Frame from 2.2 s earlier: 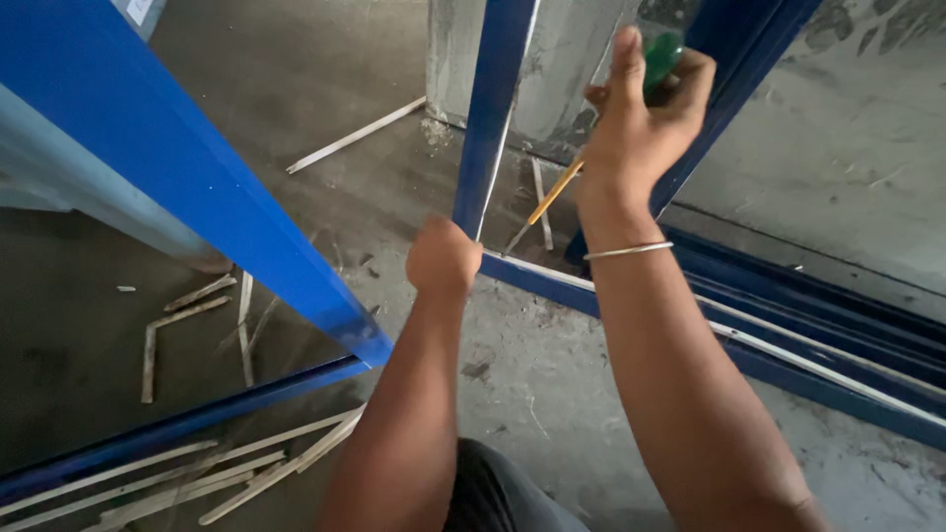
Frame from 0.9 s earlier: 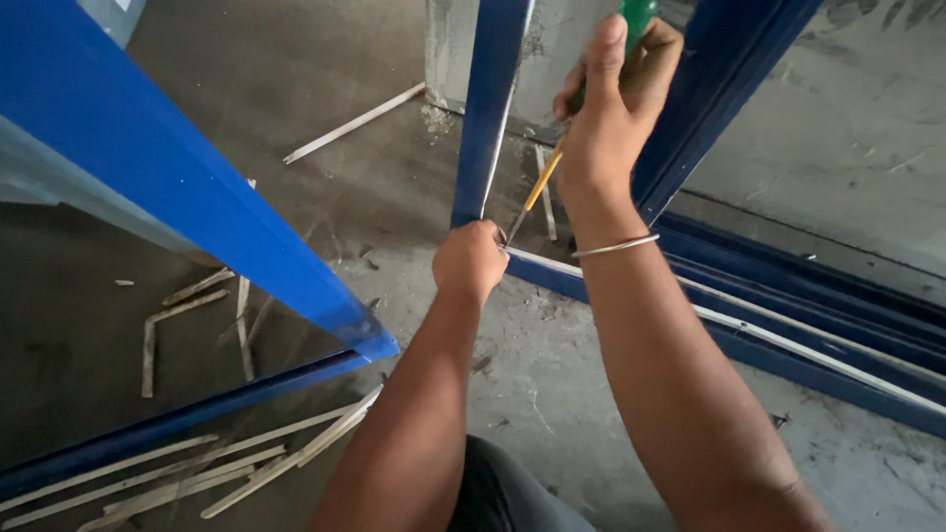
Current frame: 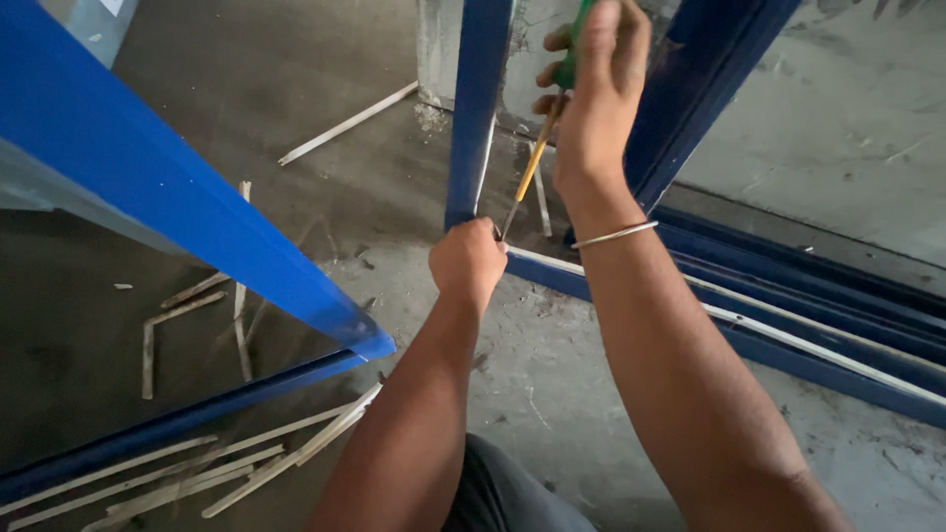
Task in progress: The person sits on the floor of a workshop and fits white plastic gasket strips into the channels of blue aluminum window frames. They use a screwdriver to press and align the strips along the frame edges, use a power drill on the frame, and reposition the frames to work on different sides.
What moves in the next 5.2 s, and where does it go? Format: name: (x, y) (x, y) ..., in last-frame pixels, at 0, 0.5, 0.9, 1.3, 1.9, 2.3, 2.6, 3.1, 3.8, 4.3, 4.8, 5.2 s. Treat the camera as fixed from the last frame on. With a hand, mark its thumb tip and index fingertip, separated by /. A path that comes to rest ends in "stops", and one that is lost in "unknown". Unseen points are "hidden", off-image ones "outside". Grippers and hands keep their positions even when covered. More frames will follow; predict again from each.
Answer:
long screwdriver with green handle and yellow shaft: (542, 139) (535, 128) (546, 129) (820, 283) (827, 387) (819, 402) (825, 403) (831, 399) (842, 416) (806, 438) stops
long white gasket strip: (727, 316) (727, 316) (727, 316) (727, 316) (727, 316) (727, 316) (727, 316) (729, 311) (730, 306) (728, 301) (714, 295) (712, 299)
left hand: (502, 244)/(491, 241) (503, 242)/(491, 239) (503, 243)/(494, 236) (508, 241)/(488, 234) (489, 237)/(484, 233) (535, 261)/(518, 250) (648, 319)/(651, 283) (637, 307)/(628, 289) (646, 282)/(637, 281) (657, 279)/(646, 276) (653, 276)/(640, 271) (657, 288)/(660, 262)
right hand: (605, 22)/(592, 4) (564, 27)/(555, 7) (588, 14)/(574, 1) (811, 180)/(818, 144) (766, 337)/(782, 319) (751, 332)/(764, 316) (750, 330)/(761, 316) (766, 339)/(765, 315) (778, 342)/(783, 320) (734, 370)/(733, 329) stops

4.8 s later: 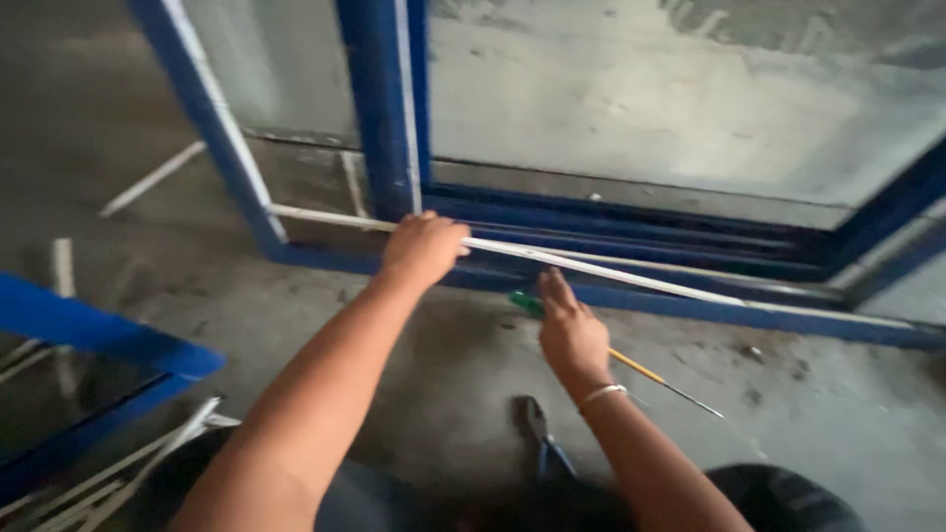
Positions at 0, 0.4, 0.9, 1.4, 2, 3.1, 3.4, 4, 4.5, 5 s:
long screwdriver with green handle and yellow shaft: (618, 356) (612, 357) (508, 280) (559, 328) (464, 369) (476, 354) (477, 353) (462, 294) (485, 304) (503, 317)
blue-handled pliers: (545, 440) (545, 440) (545, 440) (545, 440) (545, 440) (543, 397) (556, 369) (578, 405) stops
left hand: (467, 247)/(456, 246) (467, 257)/(464, 234) (326, 241)/(304, 220) (538, 339)/(540, 323) (515, 355)/(507, 357) (498, 356)/(497, 351) (496, 357)/(492, 352) (445, 273)/(440, 261) (413, 278)/(415, 266) (435, 294)/(436, 291)
right hand: (556, 316)/(546, 274) (549, 312)/(542, 279) (539, 235)/(545, 230) (630, 297)/(608, 300) (549, 370)/(567, 367) (538, 384)/(547, 376) (553, 380)/(565, 373) (568, 331)/(567, 327) (606, 337)/(612, 327) (583, 342)/(600, 332)

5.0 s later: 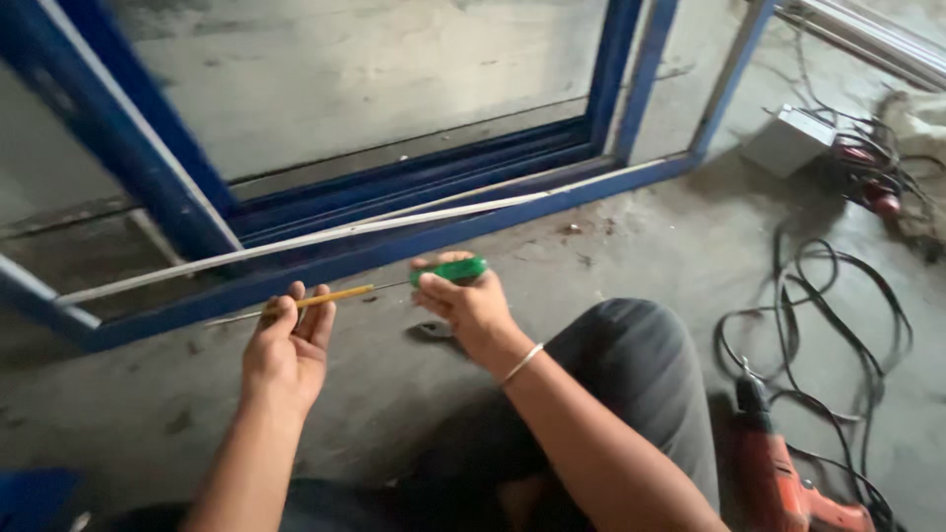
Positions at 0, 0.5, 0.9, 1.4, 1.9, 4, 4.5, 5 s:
long screwdriver with green handle and yellow shaft: (355, 291) (464, 218) (438, 274) (418, 259) (408, 257) hidden hidden hidden
left hand: (286, 302)/(285, 298) (399, 304)/(380, 279) (382, 308)/(366, 278) (332, 289)/(344, 289) (312, 284)/(320, 292) unknown
right hand: (428, 278)/(440, 264) (449, 204)/(449, 181) (397, 301)/(375, 288) (548, 197)/(558, 174) (537, 188)/(550, 175) outside outside (774, 528)/(776, 488)

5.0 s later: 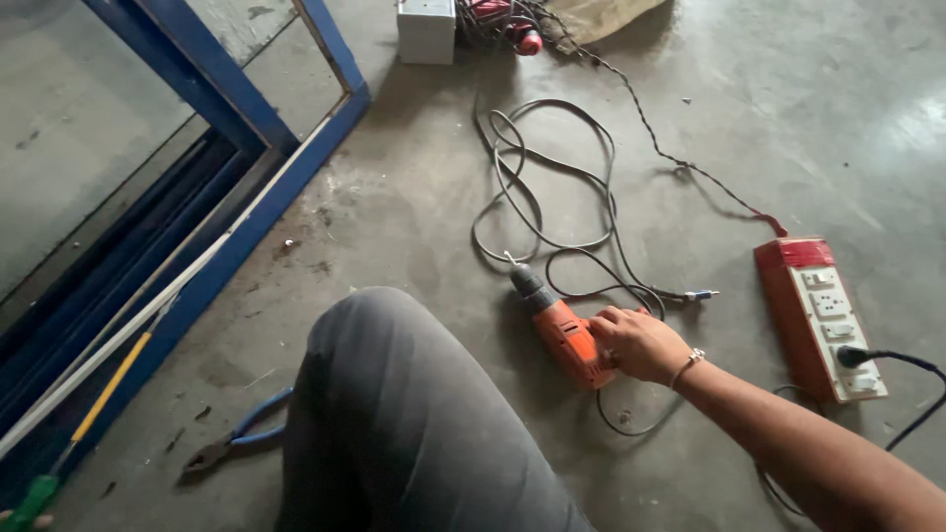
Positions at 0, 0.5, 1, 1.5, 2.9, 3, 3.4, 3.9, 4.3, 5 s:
long screwdriver with green handle and yellow shaft: hidden (130, 391) (137, 372) (122, 353) (145, 336) (134, 339) (162, 342) (181, 331) (182, 330) (171, 342)
long white gasket strip: (86, 369) (86, 369) (26, 458) outside outside outside outside (358, 66) (202, 73) hidden
right hand: (607, 359)/(592, 329) (550, 311)/(547, 272) (269, 232)/(274, 243) (279, 221)/(288, 234) (254, 231)/(276, 213) (206, 254)/(196, 221) (164, 247)/(155, 238) (312, 138)/(305, 140) (173, 167)/(168, 162) (186, 233)/(181, 218)

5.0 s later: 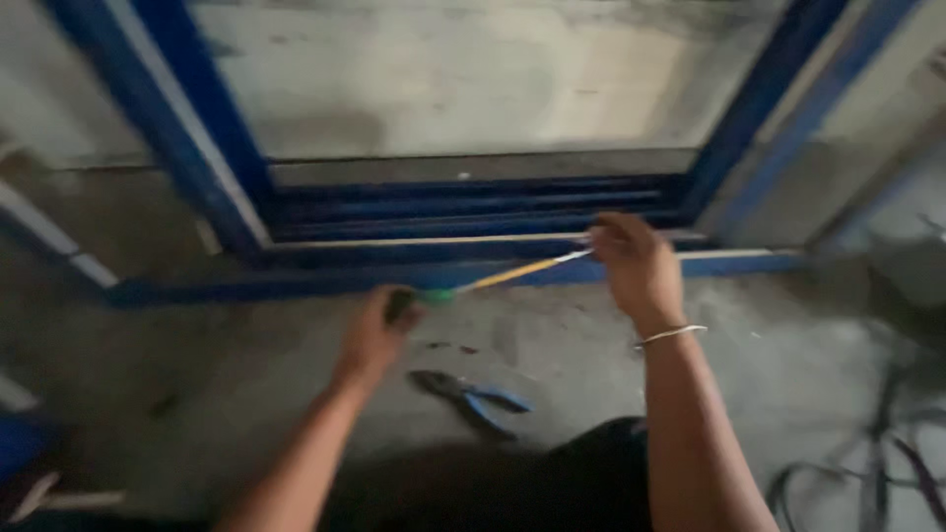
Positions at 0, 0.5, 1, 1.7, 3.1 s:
long screwdriver with green handle and yellow shaft: (497, 278) (498, 233) (503, 253) (504, 263) (522, 241)
left hand: (425, 304)/(409, 290) (404, 226)/(400, 227) (411, 252)/(404, 249) (424, 261)/(412, 263) (444, 254)/(418, 236)
right hand: (601, 237)/(605, 221) (692, 256)/(694, 256) (673, 257)/(701, 250) (665, 265)/(709, 254) (653, 274)/(703, 250)

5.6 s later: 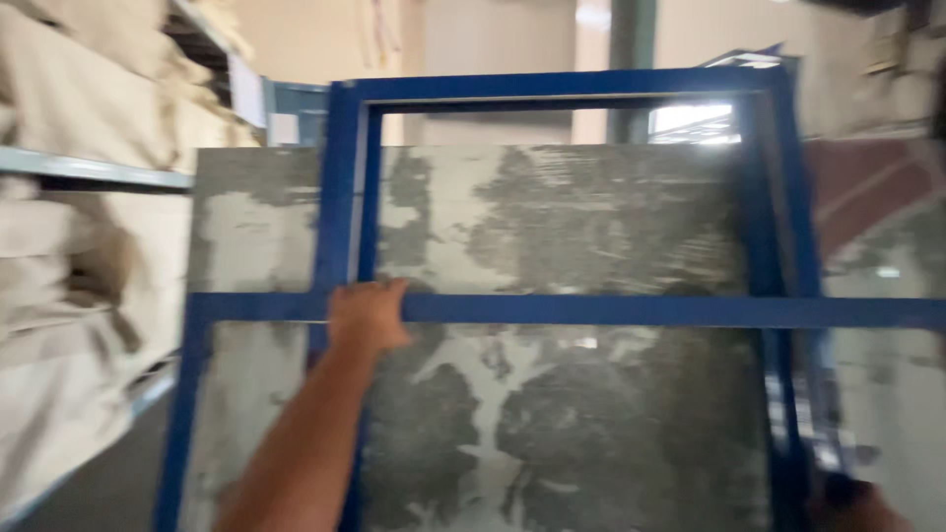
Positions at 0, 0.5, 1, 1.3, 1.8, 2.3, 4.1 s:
wide blue aluminum window frame: (569, 310) (534, 310) (535, 505) outside outside outside hidden
tall blue aluminum window frame with latch: hidden (534, 398) (544, 416) (548, 428) (540, 442) (540, 439) (558, 459)
left hand: (404, 342)/(399, 281) (382, 337)/(382, 297) (336, 346)/(333, 283) (338, 357)/(326, 318) (344, 355)/(322, 357) (329, 330)/(293, 361) unknown

